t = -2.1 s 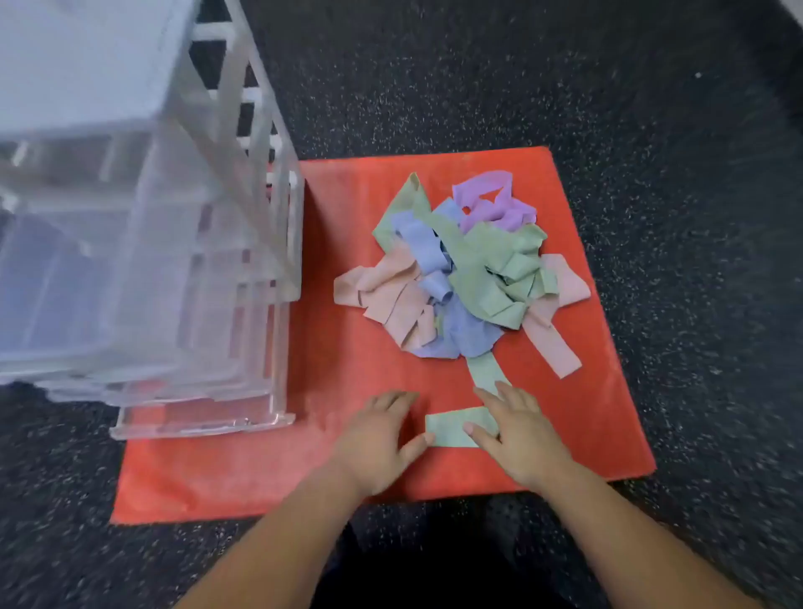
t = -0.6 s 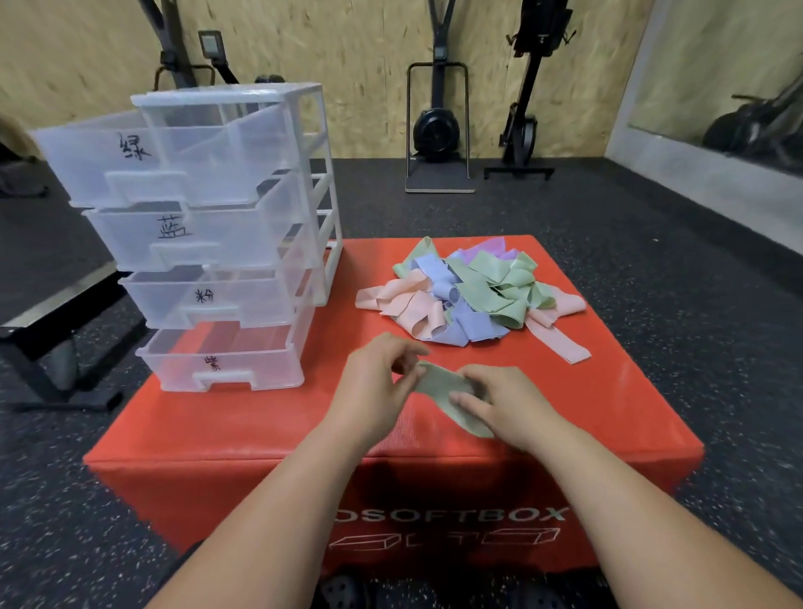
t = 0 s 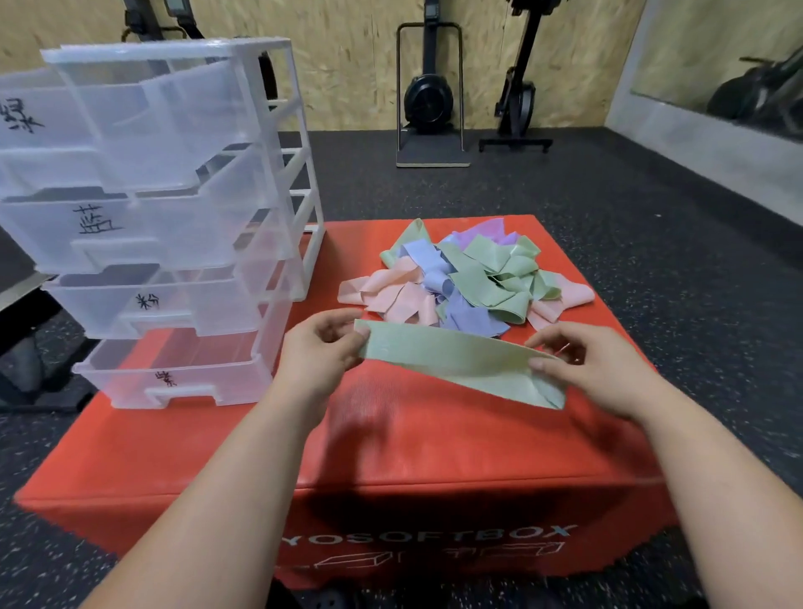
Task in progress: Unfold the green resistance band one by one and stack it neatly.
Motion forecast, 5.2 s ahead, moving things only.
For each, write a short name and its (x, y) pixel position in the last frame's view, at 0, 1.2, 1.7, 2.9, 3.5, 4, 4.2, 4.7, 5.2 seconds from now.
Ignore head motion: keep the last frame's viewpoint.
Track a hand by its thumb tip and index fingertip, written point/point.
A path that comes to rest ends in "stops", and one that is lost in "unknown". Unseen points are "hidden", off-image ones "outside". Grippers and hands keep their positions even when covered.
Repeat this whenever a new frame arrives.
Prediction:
green resistance band: (459, 360) (450, 410) (456, 404) stops
green resistance band: (487, 293) (487, 293) (487, 293) (485, 317) (476, 329) (455, 343) (452, 339) (450, 344) (448, 371)
left hand: (363, 334)/(360, 320) (352, 393)/(352, 374) (406, 364)/(402, 341) (446, 335)/(442, 305) (473, 324)/(470, 318) (447, 335)/(445, 331) (437, 345)/(425, 342) (382, 315)/(388, 328) (347, 346)/(349, 351)
right hand: (532, 370)/(529, 352) (547, 416)/(538, 393) (504, 341)/(508, 318) (499, 313)/(492, 304) (483, 294)/(494, 286) (477, 336)/(468, 323) (481, 330)/(480, 323) (503, 362)/(495, 344) (549, 375)/(539, 363)

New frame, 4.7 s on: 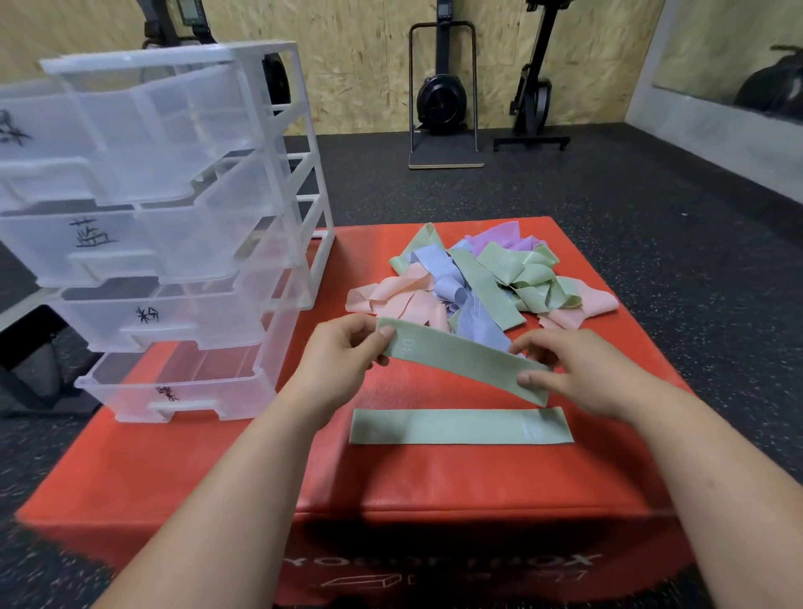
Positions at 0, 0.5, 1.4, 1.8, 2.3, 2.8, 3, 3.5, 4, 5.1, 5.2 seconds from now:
green resistance band: (462, 359) (460, 389) (462, 427) stops
green resistance band: (486, 288) (486, 288) (486, 288) (486, 288) (486, 288) (486, 288) (483, 285) (499, 281) (497, 328) (463, 319) (457, 315)
left hand: (388, 329)/(395, 343) (352, 361)/(354, 367) (368, 448)/(376, 401) (359, 446)/(371, 401) (398, 406)/(398, 374) (430, 363)/(434, 345) (432, 364)/(436, 348) (427, 360)/(431, 344) (488, 355)/(487, 333) (409, 297)/(413, 292) (391, 295)/(395, 290)
right hand: (518, 380)/(510, 360) (569, 395)/(558, 382) (570, 458)/(551, 409) (566, 459)/(545, 415) (536, 378)/(529, 353) (517, 334)/(513, 312) (512, 328)/(508, 318) (529, 287)/(522, 283) (521, 337)/(509, 333) (515, 359)/(517, 350) (528, 355)/(527, 348)

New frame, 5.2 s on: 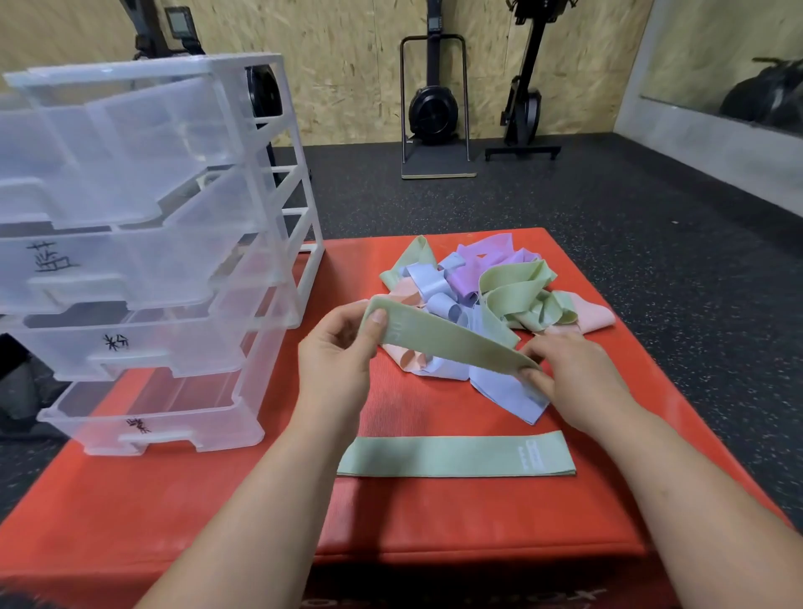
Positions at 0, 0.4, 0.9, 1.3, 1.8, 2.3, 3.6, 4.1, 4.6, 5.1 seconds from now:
green resistance band: (449, 337) (464, 367) (453, 447) (454, 453) (455, 453) (464, 458) stops
green resistance band: (504, 284) (504, 284) (504, 284) (504, 284) (504, 284) (504, 284) (513, 299) (497, 355) (471, 356) (459, 348)
left hand: (378, 318)/(382, 312) (360, 357)/(357, 359) (348, 426)/(347, 421) (356, 446)/(353, 419) (359, 477)/(367, 424) (397, 435)/(394, 396) (419, 390)/(423, 369) (486, 367)/(486, 334) (460, 353)/(463, 335) (381, 322)/(385, 322)
right hand: (524, 376)/(523, 369) (557, 373)/(552, 350) (553, 432)/(552, 410) (545, 455)/(542, 423) (563, 487)/(541, 438) (528, 397)/(520, 373) (529, 307)/(519, 305) (510, 354)/(501, 339) (486, 360)/(480, 355) (524, 377)/(522, 355)

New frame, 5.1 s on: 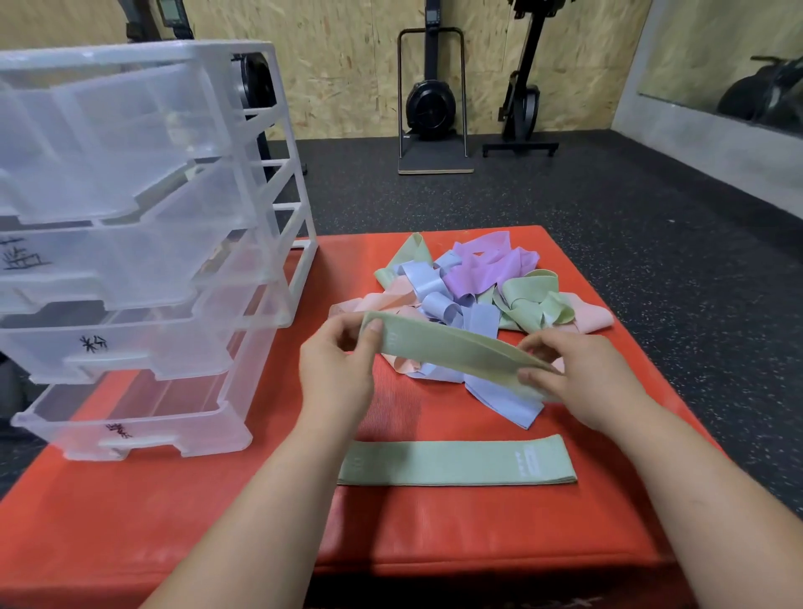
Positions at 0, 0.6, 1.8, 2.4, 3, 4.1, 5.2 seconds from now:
green resistance band: (454, 350) (470, 396) (454, 462) (455, 459) (448, 460) (454, 464) (454, 464)
green resistance band: hidden hidden hidden hidden hidden (443, 338) (485, 337)
left hand: (374, 323)/(378, 323) (378, 373)/(374, 380) (339, 432)/(340, 424) (360, 482)/(369, 424) (351, 484)/(361, 427) (405, 383)/(404, 362) (453, 406)/(454, 370)
right hand: (521, 380)/(519, 358) (539, 400)/(538, 384) (558, 448)/(551, 424) (560, 494)/(535, 437) (554, 493)/(529, 436) (435, 367)/(437, 340) (484, 396)/(485, 385)

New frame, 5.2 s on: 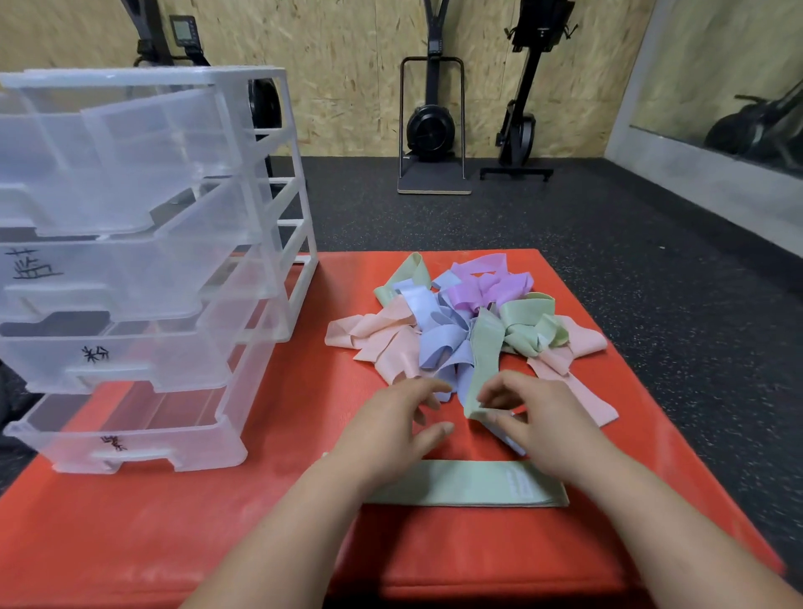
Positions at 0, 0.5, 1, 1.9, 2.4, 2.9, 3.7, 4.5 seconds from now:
green resistance band: (483, 358) (483, 355) (465, 386) (466, 387) (451, 429) (444, 480) (445, 482) (456, 483)
left hand: (450, 426)/(452, 390) (451, 391)/(456, 391) (444, 402)/(445, 382) (362, 367)/(359, 353) (336, 409)/(334, 393) (325, 456)/(339, 441) (351, 505)/(363, 441) (395, 456)/(389, 412)
right hand: (482, 417)/(483, 406) (475, 407)/(477, 395) (456, 415)/(440, 379) (540, 403)/(539, 379) (560, 421)/(555, 400) (543, 460)/(535, 442) (549, 521)/(525, 456) (530, 434)/(526, 404)

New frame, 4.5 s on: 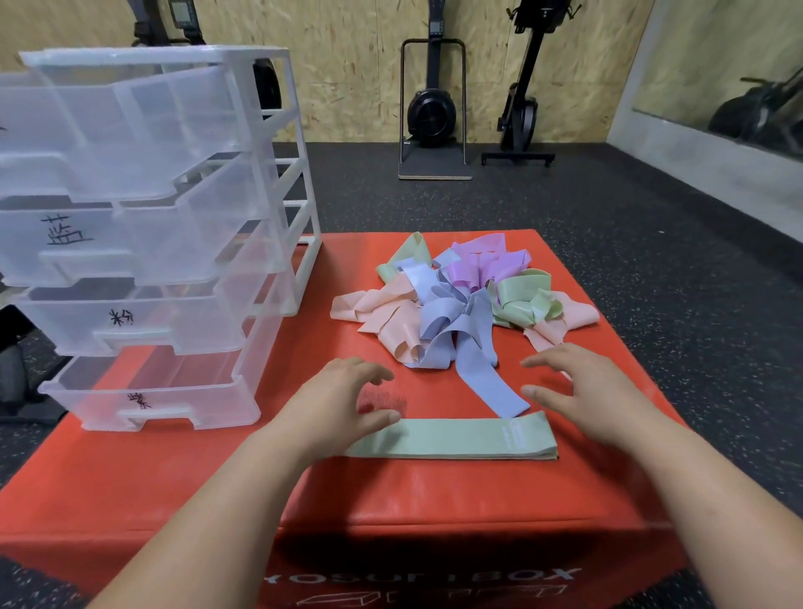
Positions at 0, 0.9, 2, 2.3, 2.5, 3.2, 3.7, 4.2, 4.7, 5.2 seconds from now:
green resistance band: (524, 294) (513, 277) (492, 315) (485, 346) (482, 341) (472, 340) (475, 317) (456, 364) (449, 368) (444, 429)
left hand: (398, 412)/(392, 374) (417, 364)/(420, 347) (468, 343)/(471, 316) (468, 336)/(463, 307) (464, 337)/(466, 341) (453, 360)/(447, 357) (413, 331)/(413, 340) (376, 370)/(382, 357) (350, 355)/(351, 341) (341, 405)/(345, 388)
right hand: (524, 394)/(520, 367) (532, 281)/(526, 266) (500, 314)/(505, 270) (492, 331)/(490, 282) (486, 325)/(486, 282) (494, 295)/(492, 291) (548, 288)/(547, 287) (542, 346)/(544, 334) (552, 368)/(549, 352) (557, 423)/(549, 399)

